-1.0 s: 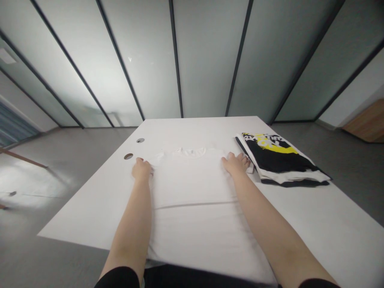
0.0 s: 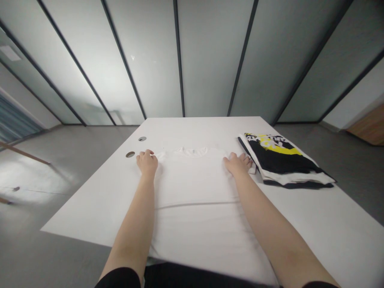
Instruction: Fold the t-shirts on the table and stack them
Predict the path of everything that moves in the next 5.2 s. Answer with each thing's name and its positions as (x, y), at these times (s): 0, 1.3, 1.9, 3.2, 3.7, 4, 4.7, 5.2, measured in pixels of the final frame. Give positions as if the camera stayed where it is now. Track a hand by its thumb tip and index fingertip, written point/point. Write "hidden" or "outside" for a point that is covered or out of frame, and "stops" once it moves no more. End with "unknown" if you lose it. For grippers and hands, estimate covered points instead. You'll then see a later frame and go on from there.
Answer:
left hand: (152, 157)/(153, 155) (174, 164)/(171, 157) stops
right hand: (226, 158)/(232, 157) (234, 159)/(238, 154) (238, 156)/(239, 156) (210, 164)/(213, 164) (211, 165)/(212, 166) (212, 165)/(212, 164) (212, 156)/(212, 157) (209, 159)/(207, 157)

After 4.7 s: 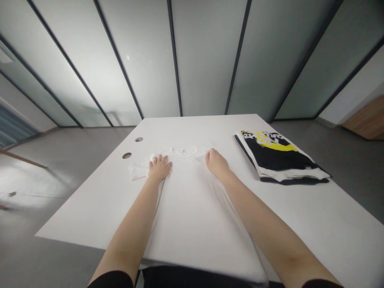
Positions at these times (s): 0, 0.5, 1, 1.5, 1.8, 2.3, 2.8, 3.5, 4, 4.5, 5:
white t-shirt: (192, 195) (192, 195) (192, 195) (193, 196) (198, 201) (207, 211) (211, 199) (205, 195) (205, 194) (199, 194) (199, 195)
left hand: (170, 163)/(167, 157) (170, 163)/(167, 157) (170, 163)/(167, 158) (182, 164)/(180, 158) (201, 177)/(197, 168) (221, 189)/(214, 179) (217, 172)/(211, 162) (186, 161)/(182, 155) (178, 156)/(171, 150) (153, 160)/(145, 157) (151, 162)/(150, 161)
right hand: (208, 154)/(208, 155) (205, 158)/(203, 156) (203, 162)/(206, 156) (205, 158)/(210, 150) (211, 160)/(216, 152) (226, 169)/(230, 161) (224, 156)/(227, 149) (230, 151)/(225, 146) (218, 159)/(222, 153) (219, 159)/(221, 154) (230, 147)/(227, 144)

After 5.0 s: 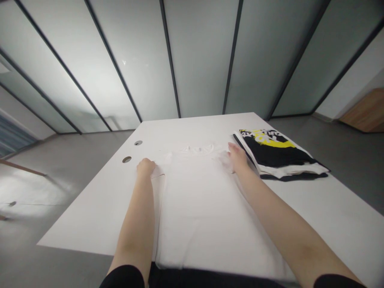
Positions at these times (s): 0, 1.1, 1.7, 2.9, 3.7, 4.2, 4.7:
left hand: (152, 164)/(150, 164) (173, 160)/(175, 157) (180, 162)/(182, 162) (186, 161)/(180, 160) (186, 167)/(185, 166) (180, 154)/(182, 156) (181, 163)/(180, 157)
right hand: (229, 146)/(226, 144) (235, 148)/(230, 146) (234, 148)/(231, 146) (233, 148)/(229, 146) (233, 147)/(230, 146) (233, 148)/(230, 147) (238, 145)/(233, 143)

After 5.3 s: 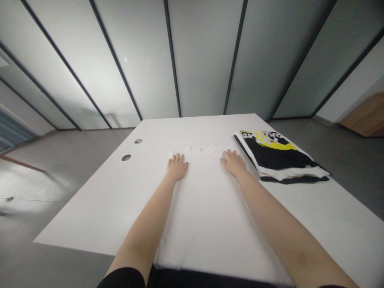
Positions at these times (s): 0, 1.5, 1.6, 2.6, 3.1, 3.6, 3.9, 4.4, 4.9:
white t-shirt: (206, 196) (202, 181) (202, 181) (202, 184) (202, 186) (202, 169) (200, 155) (200, 160) (200, 165)
left hand: (186, 162)/(182, 156) (188, 158)/(183, 150) (188, 157)/(183, 151) (192, 167)/(188, 161) (193, 194)/(185, 178) (192, 169)/(186, 158) (191, 157)/(185, 149) (184, 162)/(183, 157) (191, 184)/(185, 172)
right hand: (223, 159)/(223, 155) (211, 158)/(213, 151) (212, 157)/(214, 151) (211, 166)/(210, 160) (217, 194)/(220, 179) (209, 168)/(213, 158) (206, 156)/(210, 149) (211, 163)/(213, 156) (218, 186)/(221, 172)

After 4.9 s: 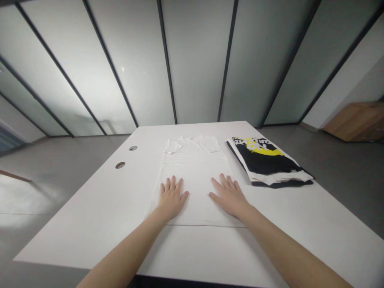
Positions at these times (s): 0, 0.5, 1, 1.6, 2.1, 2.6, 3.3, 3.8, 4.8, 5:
white t-shirt: (194, 171) (194, 172) (195, 172) (194, 173) (187, 184) (190, 184) (190, 190) (190, 191) (186, 190) (186, 191)
left hand: (185, 191)/(179, 179) (181, 193)/(177, 180) (174, 188)/(167, 178) (172, 191)/(167, 182) (164, 191)/(159, 195) (185, 178)/(180, 170) (178, 186)/(175, 178) (179, 185)/(173, 175) (172, 179)/(168, 171) (171, 178)/(166, 172)
right hand: (211, 192)/(214, 178) (203, 200)/(201, 185) (218, 188)/(219, 177) (211, 198)/(206, 187) (211, 198)/(206, 193) (212, 195)/(209, 184) (210, 198)/(206, 190) stops

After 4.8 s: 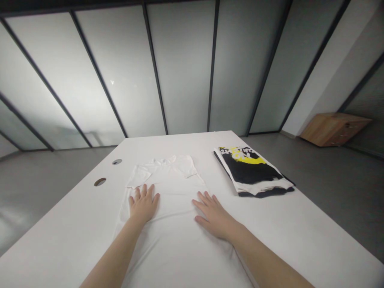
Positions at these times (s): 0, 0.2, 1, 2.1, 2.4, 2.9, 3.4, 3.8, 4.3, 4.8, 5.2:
white t-shirt: (171, 208) (171, 209) (172, 204) (172, 212) (165, 213) (157, 215) (158, 216) (157, 212) (153, 210) (154, 207) (159, 217)
left hand: (156, 195)/(152, 186) (154, 195)/(151, 188) (191, 176)/(185, 168) (188, 163)/(187, 165) (170, 163)/(169, 159) (164, 170)/(165, 168) (179, 174)/(175, 166) (178, 169)/(173, 162) (177, 168)/(174, 162) (180, 167)/(174, 162) (194, 181)/(189, 172)
right hand: (196, 218)/(192, 202) (196, 218)/(191, 204) (199, 214)/(195, 200) (199, 212)/(195, 202) (192, 239)/(182, 220) outside/(180, 275) (181, 247)/(171, 225) outside/(167, 242) outside/(172, 286) outside (194, 222)/(191, 224)

